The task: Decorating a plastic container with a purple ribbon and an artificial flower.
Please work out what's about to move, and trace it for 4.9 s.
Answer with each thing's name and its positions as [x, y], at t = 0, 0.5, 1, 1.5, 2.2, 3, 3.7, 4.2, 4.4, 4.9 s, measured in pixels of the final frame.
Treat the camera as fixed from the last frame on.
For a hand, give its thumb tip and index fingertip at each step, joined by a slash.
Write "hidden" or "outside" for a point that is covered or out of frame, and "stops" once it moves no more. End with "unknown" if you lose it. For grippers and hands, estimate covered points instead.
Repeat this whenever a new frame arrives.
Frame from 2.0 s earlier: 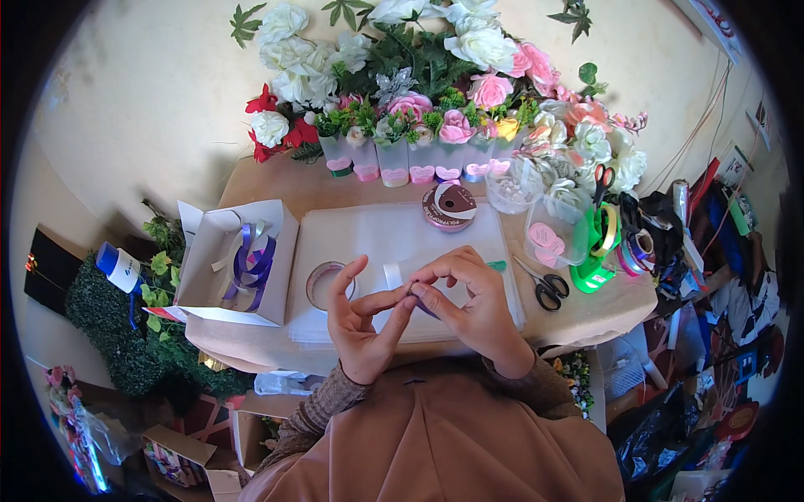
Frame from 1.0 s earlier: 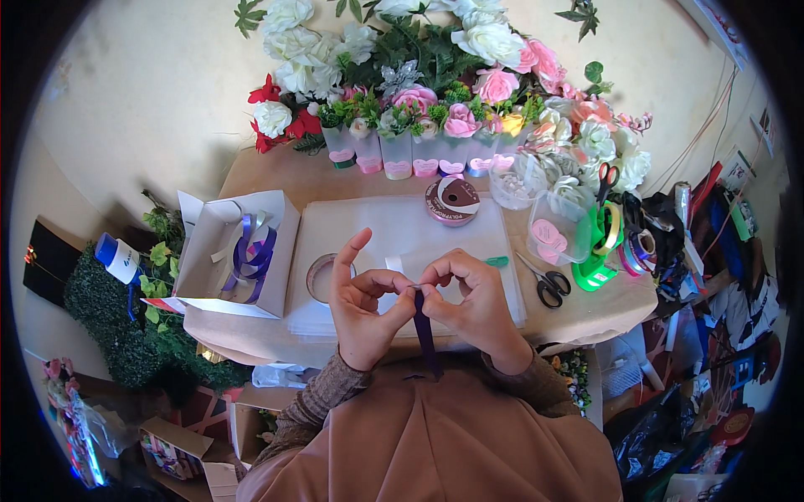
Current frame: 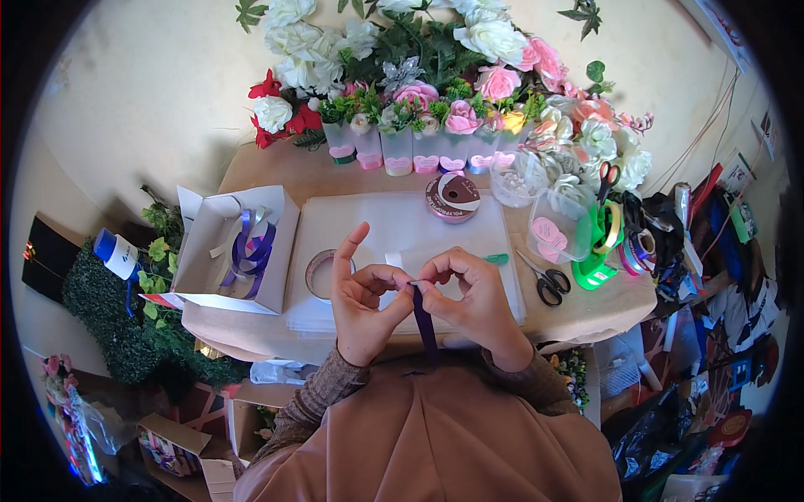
purple ribbon strip: [425, 324] [426, 321] [417, 321] [417, 282] [397, 324] [399, 322] stops
left hand: [408, 290]/[362, 228] [418, 290]/[412, 280] [412, 290]/[410, 279] [415, 293]/[413, 283] [407, 289]/[406, 276] unknown
right hand: [422, 291]/[423, 278] [428, 281]/[426, 271] [433, 281]/[426, 267] [435, 292]/[430, 274] [483, 223]/[490, 215] [514, 158]/[516, 164] outside outside outside outside

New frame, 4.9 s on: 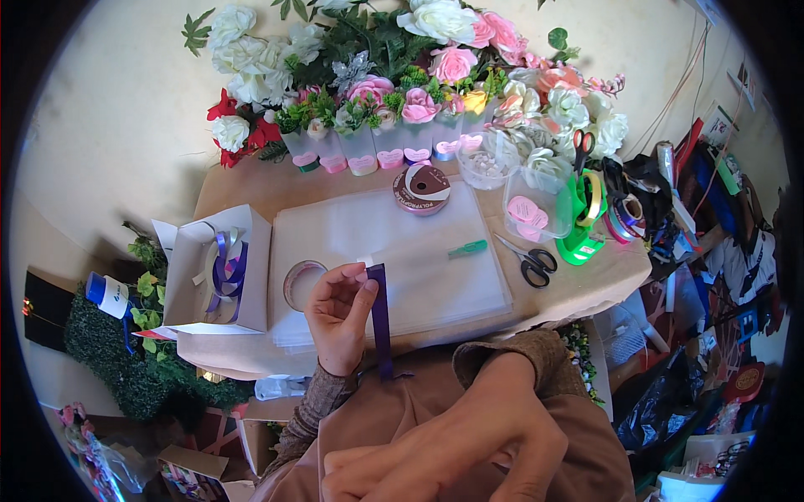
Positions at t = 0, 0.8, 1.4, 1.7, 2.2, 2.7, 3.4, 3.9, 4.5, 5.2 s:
purple ribbon strip: [381, 321] [381, 316] [383, 314] [393, 315] [421, 278] [478, 265] [420, 307] [415, 301] [401, 290] [401, 288]
frosted plastic tube container: [410, 256] [410, 256] [410, 256] [410, 256] [410, 256] [370, 249] [369, 232] [382, 233] stops
left hand: [372, 286]/[361, 267] [359, 282]/[333, 256] [355, 283]/[330, 259] [366, 291]/[340, 264] [353, 281]/[338, 251] [358, 284]/[338, 238] [339, 274]/[344, 268] [366, 286]/[352, 276] [371, 289]/[355, 277] [372, 289]/[357, 278]
right hand: outside [460, 206]/[455, 264] [437, 213]/[453, 267] [412, 244]/[395, 274] [437, 270]/[433, 281] [508, 255]/[495, 273] [436, 303]/[426, 297] [429, 297]/[421, 291] [405, 296]/[414, 290] [405, 292]/[414, 288]

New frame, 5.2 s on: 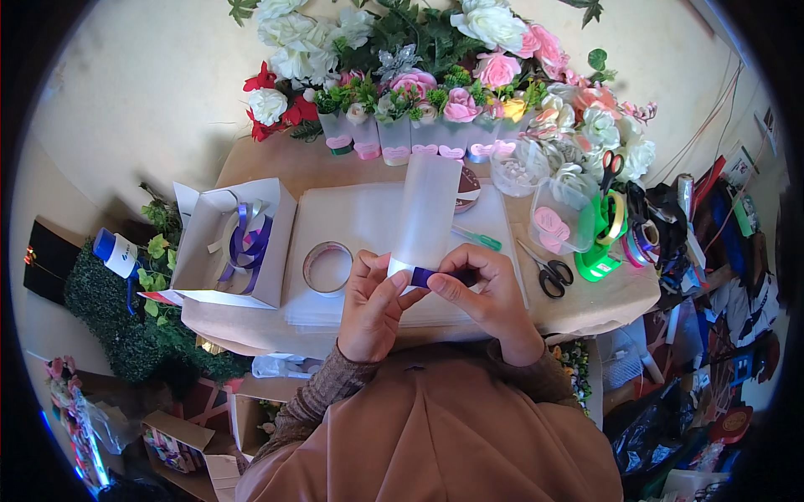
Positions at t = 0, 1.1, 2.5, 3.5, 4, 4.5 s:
purple ribbon strip: [427, 279] [440, 276] [410, 280] [413, 281] [417, 285] [418, 278]
left hand: [397, 277]/[383, 263] [402, 282]/[381, 265] [379, 266]/[401, 247] [371, 264]/[416, 250] [376, 266]/[414, 248] [398, 278]/[383, 266]
right hand: [431, 282]/[439, 281] [428, 278]/[436, 278] [428, 281]/[441, 280] [427, 284]/[440, 278] [428, 289]/[432, 266] [425, 281]/[443, 266]

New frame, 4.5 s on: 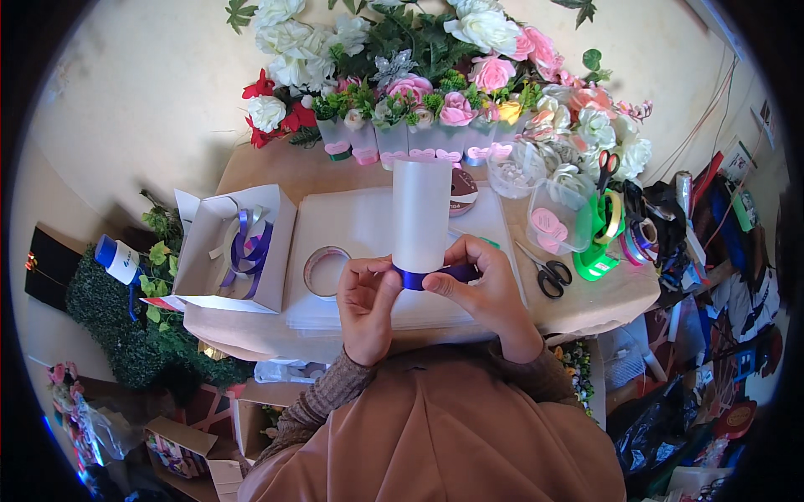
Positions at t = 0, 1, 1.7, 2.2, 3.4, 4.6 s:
purple ribbon strip: [417, 280] [416, 274] [408, 278] [407, 280] [407, 296] [419, 278]
left hand: [397, 281]/[382, 269] [391, 278]/[382, 268] [383, 275]/[386, 268] [381, 278]/[396, 255] [376, 282]/[424, 255] [402, 284]/[383, 268]

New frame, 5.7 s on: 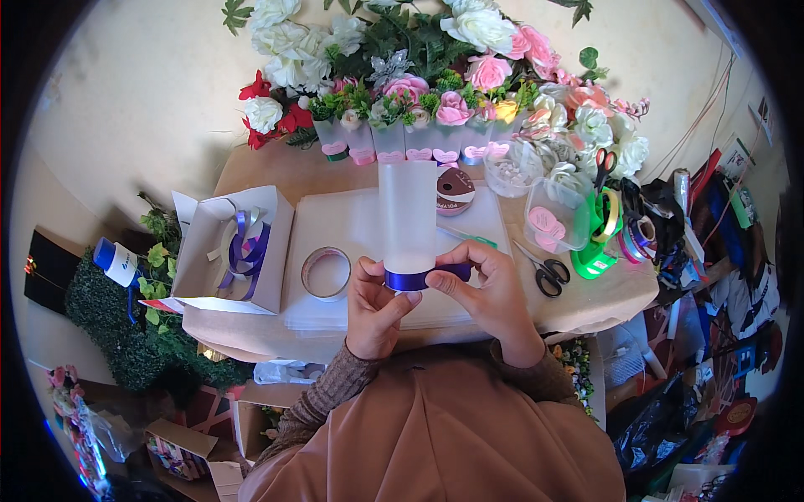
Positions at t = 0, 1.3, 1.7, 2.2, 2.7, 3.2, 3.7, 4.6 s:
purple ribbon strip: [413, 280] [405, 296] [405, 297] [403, 299] [405, 299] [402, 298] [400, 302] [403, 281]
frosted plastic tube container: [408, 223] [389, 233] [389, 234] [388, 234] [384, 236] [385, 234] [394, 237] [403, 228]
left hand: [416, 299]/[382, 270] [384, 298]/[403, 256] [383, 300]/[403, 256] [381, 300]/[401, 256] [381, 303]/[406, 254] [372, 295]/[415, 258] [366, 287]/[419, 256] [399, 287]/[392, 251]
right hand: [426, 281]/[438, 270] [435, 286]/[437, 282] [432, 287]/[434, 282] [428, 289]/[434, 283] [425, 290]/[433, 279] [419, 294]/[433, 270] [416, 306]/[420, 251] [460, 266]/[452, 235]

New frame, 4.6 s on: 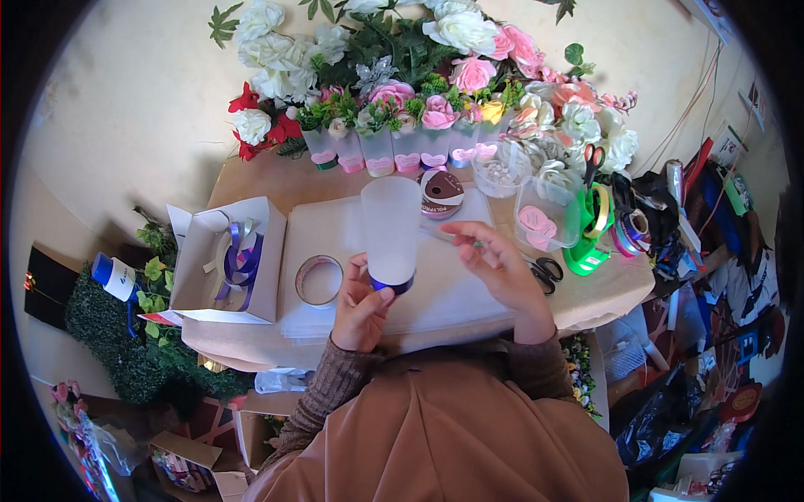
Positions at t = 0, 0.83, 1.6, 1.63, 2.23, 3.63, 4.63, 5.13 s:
purple ribbon strip: [394, 286] [422, 270] [416, 266] stops
frosted plastic tube container: [391, 233] [425, 235] stops
artificial flower with green leaves: hidden hidden hidden hidden hidden hidden [257, 418] [195, 386]
left hand: [390, 292]/[383, 257] [421, 304]/[382, 264] [200, 368]/[195, 374] [204, 377]/[200, 383] [330, 451]/[323, 450] [345, 421]/[337, 427] [234, 411]/[245, 428] [156, 360]/[193, 374]
right hand: [449, 268]/[441, 238] [433, 275]/[449, 220] [483, 259]/[476, 211] [485, 257]/[478, 211] [511, 228]/[506, 204] [520, 227]/[515, 211] [523, 230]/[516, 214] [422, 329]/[405, 298]

